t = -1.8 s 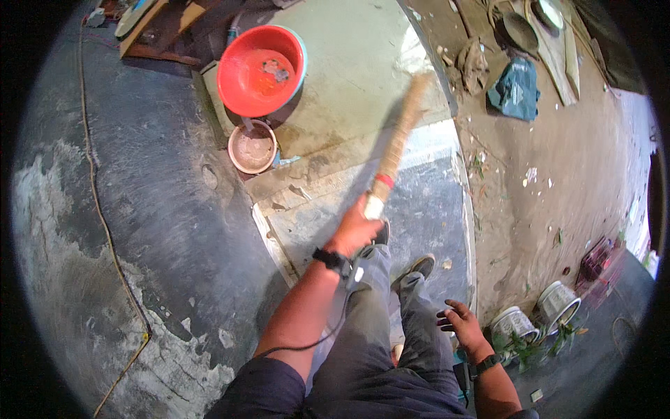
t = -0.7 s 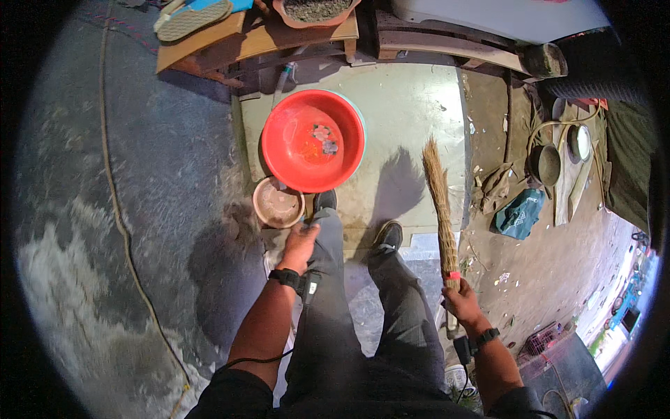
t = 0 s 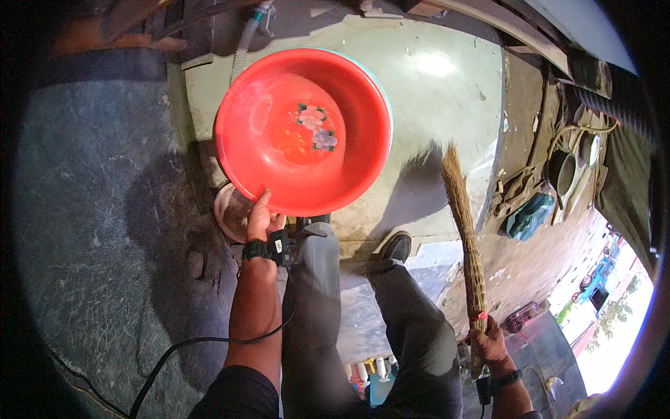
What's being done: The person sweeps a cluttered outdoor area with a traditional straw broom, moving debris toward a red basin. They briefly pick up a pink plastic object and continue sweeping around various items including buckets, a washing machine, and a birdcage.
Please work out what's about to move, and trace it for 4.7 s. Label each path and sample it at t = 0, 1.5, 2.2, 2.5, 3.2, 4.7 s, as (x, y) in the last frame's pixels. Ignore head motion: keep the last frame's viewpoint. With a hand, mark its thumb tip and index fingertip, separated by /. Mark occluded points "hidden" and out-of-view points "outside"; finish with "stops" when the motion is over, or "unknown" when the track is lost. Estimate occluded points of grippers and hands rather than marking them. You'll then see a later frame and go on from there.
straw broom: (470, 257) (363, 144) (362, 203) (475, 215) (479, 198) (405, 133)
nested red and light blue basins: (304, 132) (230, 255) (222, 287) (223, 290) (203, 295) (217, 267)
left hand: (267, 189)/(269, 185) (221, 328)/(215, 313) (213, 362)/(206, 341) (213, 363)/(208, 345) (199, 368)/(192, 350) (201, 350)/(194, 334)
right hand: (472, 332)/(474, 319) (402, 203)/(388, 202) (394, 264)/(382, 257) (482, 289)/(472, 282) (476, 265)/(470, 252) (418, 207)/(400, 199)

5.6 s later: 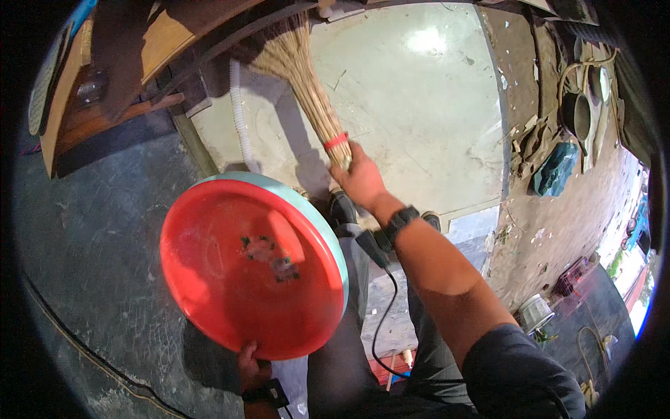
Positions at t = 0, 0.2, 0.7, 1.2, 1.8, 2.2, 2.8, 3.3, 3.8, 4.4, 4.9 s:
straw broom: (310, 94) (310, 56) (434, 152) (502, 130) (454, 43) (523, 143) (492, 144) (449, 159) (515, 239) (481, 216) (520, 265)
nested red and light blue basins: (253, 266) (245, 264) (251, 264) (256, 251) (265, 241) (275, 244) (288, 218) (293, 148) (357, 125) (366, 135) (366, 135)
left hand: (253, 344)/(249, 326) (247, 342)/(246, 328) (255, 351)/(239, 331) (246, 340)/(240, 324) (255, 338)/(242, 311) (260, 339)/(248, 315) (263, 306)/(259, 292) (279, 217)/(280, 214) (368, 183)/(381, 187) (471, 272)/(465, 266) (501, 300)/(494, 298)
right hand: (334, 170)/(350, 148) (314, 111)/(328, 109) (450, 249)/(464, 222) (491, 195)/(494, 189) (451, 84)/(453, 88) (507, 193)/(507, 191) (492, 206)/(503, 195) (467, 232)/(478, 211) (496, 301)/(510, 291) (463, 337)/(468, 308) (446, 351)/(441, 339)

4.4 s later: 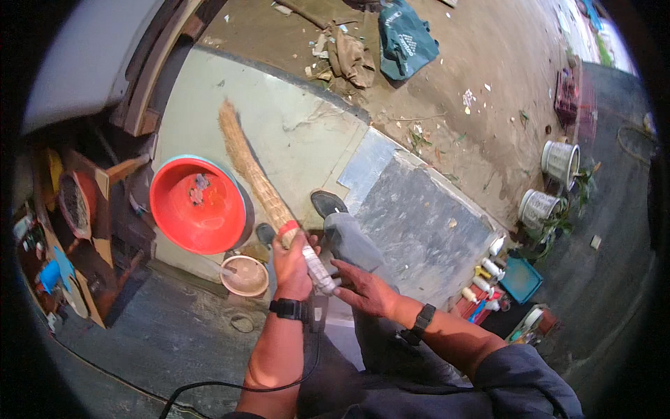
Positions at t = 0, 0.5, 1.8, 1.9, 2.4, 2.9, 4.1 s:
straw broom: (264, 193) (392, 171) (456, 162) (472, 148) (432, 220) (481, 162) (495, 169)
left hand: (301, 233)/(299, 230) (401, 219)/(397, 221) (454, 187)/(453, 199) (464, 168)/(462, 180) (420, 226)/(410, 210) (471, 158)/(461, 143) (487, 165)/(480, 156)
right hand: (337, 290)/(335, 259) (380, 301)/(375, 291) (394, 264)/(390, 256) (387, 260)/(383, 251) (371, 257)/(367, 248) (369, 255)/(364, 246) (371, 260)/(365, 253)

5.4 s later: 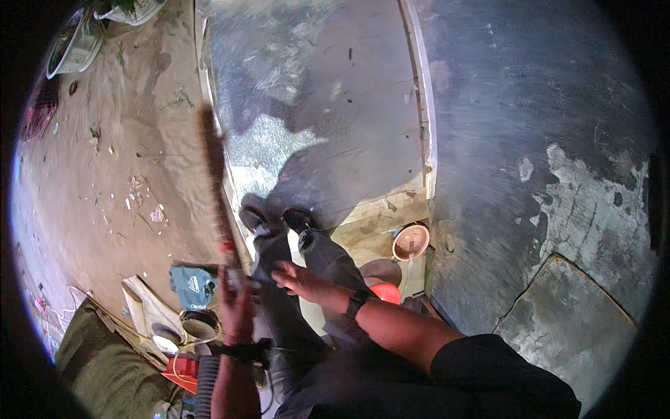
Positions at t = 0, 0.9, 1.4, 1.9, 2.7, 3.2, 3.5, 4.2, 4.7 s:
straw broom: (220, 207) (377, 121) (412, 101) (259, 119) (406, 122) (369, 86) (403, 39) outside (303, 8)
left hand: (246, 284)/(229, 266) (265, 268)/(255, 253) (278, 262)/(266, 249) (280, 267)/(271, 258) (280, 260)/(270, 252) (282, 255)/(274, 251) (284, 242)/(277, 236) (279, 167)/(274, 163) (267, 142)/(266, 144)
right hand: (275, 274)/(276, 269) (363, 157)/(364, 162) (397, 135)/(402, 134) (291, 173)/(296, 152) (413, 166)/(419, 154) (384, 131)/(390, 120) (393, 69)/(396, 69) (342, 17)/(348, 17) (333, 34)/(334, 29)

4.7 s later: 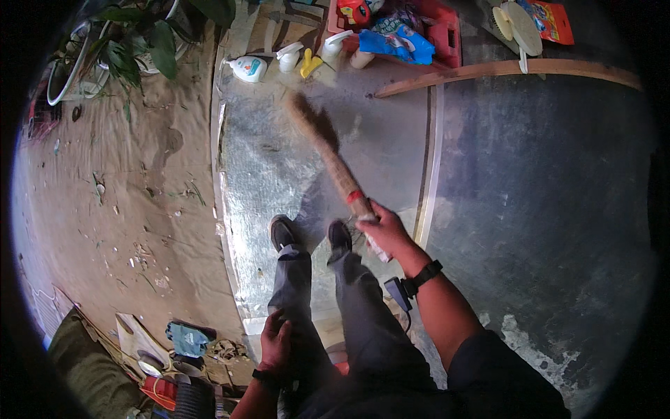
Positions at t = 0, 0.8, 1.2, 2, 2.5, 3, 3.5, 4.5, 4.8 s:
straw broom: (334, 163) (380, 124) (323, 192) (315, 168) (209, 206) (186, 256) (219, 268) (153, 197) (158, 146)
left hand: (289, 321)/(284, 310) (318, 315)/(313, 306) (317, 315)/(312, 306) (337, 217)/(335, 210) (247, 252)/(241, 245) (220, 286)/(209, 279) (243, 310)/(232, 299) (181, 253)/(172, 246) (166, 193)/(164, 191)
right hand: (357, 218)/(360, 201) (395, 174)/(398, 159) (368, 238)/(371, 210) (366, 270)/(363, 246) (374, 271)/(369, 255) (378, 265)/(374, 249) (369, 265)/(368, 248) (307, 227)/(303, 215) (299, 220)/(295, 209)

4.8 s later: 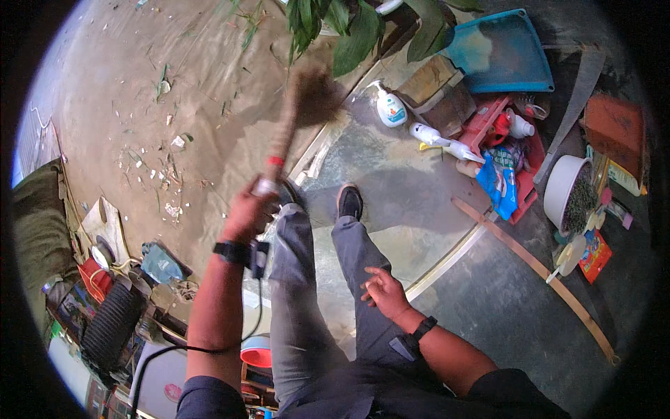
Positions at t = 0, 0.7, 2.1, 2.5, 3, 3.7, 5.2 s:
straw broom: (284, 134) (336, 92) (253, 74) (153, 62) outside (184, 44) (91, 126)
left hand: (272, 196)/(261, 177) (332, 143)/(334, 135) (241, 135)/(242, 121) (165, 95)/(163, 97) (211, 27)/(214, 33) (162, 86)/(168, 82) (112, 158)/(108, 161)
right hand: (367, 286)/(365, 272) (358, 287)/(358, 275) (284, 202)/(286, 187) (276, 151)/(274, 141) (277, 138)/(276, 128) (254, 146)/(260, 139) (241, 97)/(242, 86)

